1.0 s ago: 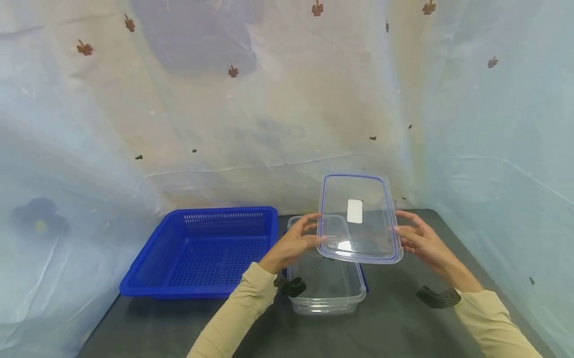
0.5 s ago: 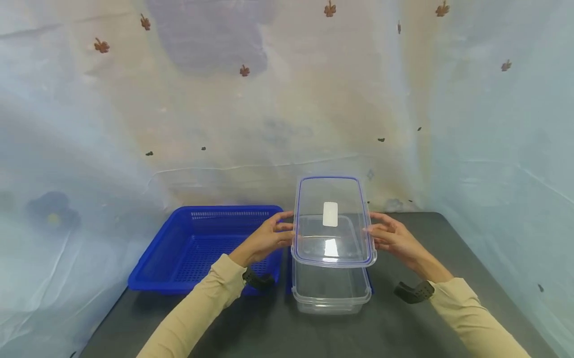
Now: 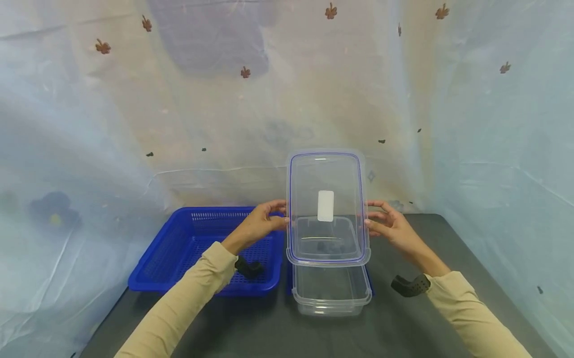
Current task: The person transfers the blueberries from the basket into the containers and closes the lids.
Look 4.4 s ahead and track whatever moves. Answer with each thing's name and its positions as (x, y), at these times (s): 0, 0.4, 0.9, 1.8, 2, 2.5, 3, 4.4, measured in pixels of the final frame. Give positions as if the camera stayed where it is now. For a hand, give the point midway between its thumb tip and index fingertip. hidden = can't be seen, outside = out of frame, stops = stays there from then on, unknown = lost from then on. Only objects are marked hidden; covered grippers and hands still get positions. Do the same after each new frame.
clear plastic lid with blue rim: (327, 208) (334, 205) (328, 245) (328, 251) (329, 253) (329, 254) (330, 252) (342, 248)
clear plastic container: (329, 271) (329, 271) (329, 271) (329, 271) (329, 271) (329, 271) (329, 271) (342, 264)
left hand: (285, 213) (288, 215) (294, 229) (304, 235) (305, 237) (300, 225) (301, 237) (312, 261)
right hand: (363, 215) (361, 222) (355, 231) (348, 239) (348, 242) (352, 241) (368, 243) (371, 257)

